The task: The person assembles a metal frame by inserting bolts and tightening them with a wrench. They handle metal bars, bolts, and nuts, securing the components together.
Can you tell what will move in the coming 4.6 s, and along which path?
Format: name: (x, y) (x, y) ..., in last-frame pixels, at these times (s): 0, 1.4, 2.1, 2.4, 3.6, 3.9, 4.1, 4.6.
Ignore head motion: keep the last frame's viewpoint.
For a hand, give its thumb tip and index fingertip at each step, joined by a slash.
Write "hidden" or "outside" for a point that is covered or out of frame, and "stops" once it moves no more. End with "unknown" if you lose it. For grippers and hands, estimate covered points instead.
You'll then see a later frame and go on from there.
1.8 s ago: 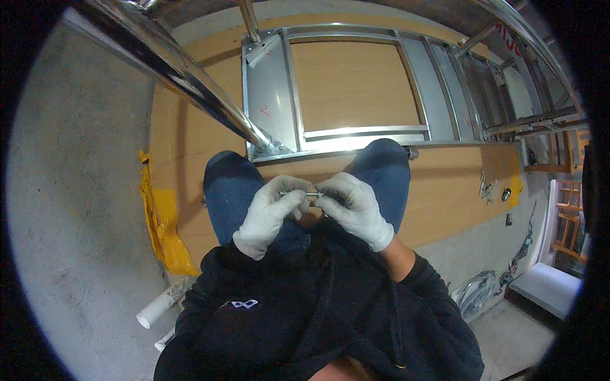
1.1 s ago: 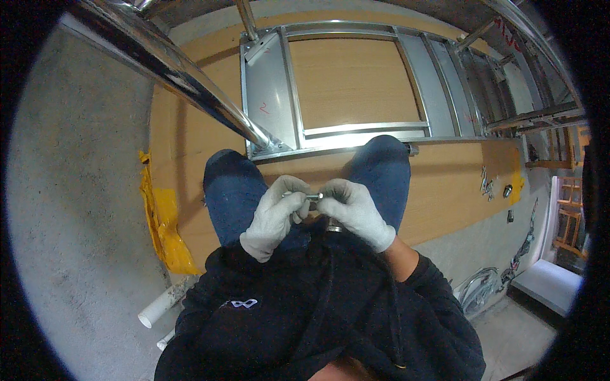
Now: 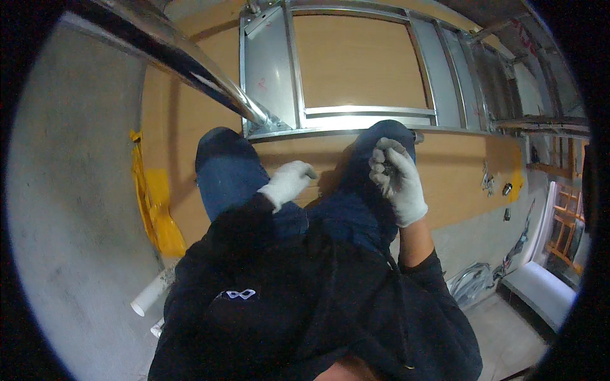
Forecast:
steel bolt: hidden (301, 170) (294, 170) (306, 174) (305, 182) (307, 189) stops
small steel nut: hidden hidden (325, 176) (337, 189) (323, 185) (325, 191) (325, 194) hidden
left hand: (309, 180)/(313, 176) (312, 174)/(314, 164) (299, 171)/(305, 162) (319, 179)/(316, 162) (310, 182)/(307, 172) (306, 194)/(303, 183) stops
right hand: (393, 152)/(383, 143) (313, 192)/(314, 174) (324, 188)/(321, 173) (319, 193)/(319, 178) (323, 196)/(326, 179) (324, 200)/(326, 189) (326, 194)/(323, 203) (325, 202)/(325, 207)

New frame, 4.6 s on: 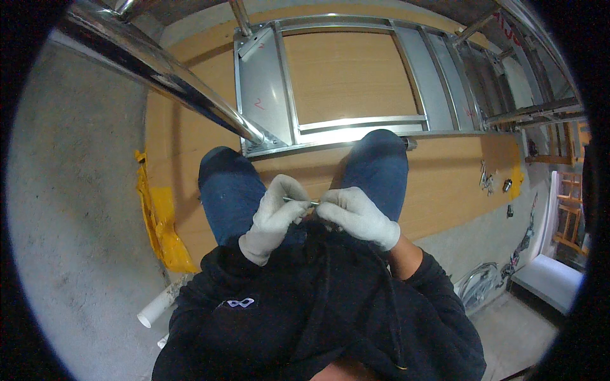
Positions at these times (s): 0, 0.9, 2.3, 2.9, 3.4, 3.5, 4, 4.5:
steel bolt: (302, 201) (302, 198) (313, 188) (316, 188) (321, 189) (318, 188) (320, 185) (321, 183)
small shiny metal wrench: hidden hidden (348, 215) (352, 194) (349, 200) (348, 201) (345, 208) (343, 203)
left hand: (298, 204)/(300, 195) (298, 198)/(301, 193) (286, 177)/(308, 183) (294, 185)/(303, 193) (305, 191)/(312, 201) (301, 188)/(310, 199) (304, 189)/(310, 190) (301, 187)/(312, 181)
right hand: (318, 210)/(319, 216) (314, 207)/(320, 208) (332, 186)/(330, 190) (326, 199)/(329, 178) (325, 198)/(325, 185) (331, 190)/(330, 176) (328, 189)/(327, 180) (331, 179)/(328, 172)

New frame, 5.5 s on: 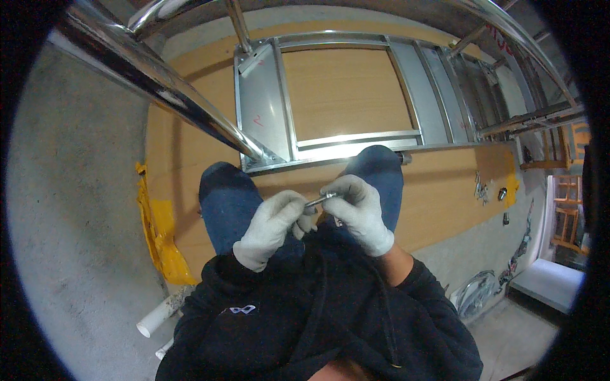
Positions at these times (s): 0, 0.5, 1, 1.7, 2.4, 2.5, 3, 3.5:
left hand: (300, 201)/(307, 209) (303, 204)/(301, 203) (302, 208)/(300, 196) (307, 216)/(308, 203) (298, 201)/(307, 200) (298, 202)/(308, 208) (299, 208)/(305, 205) (304, 208)/(303, 194)

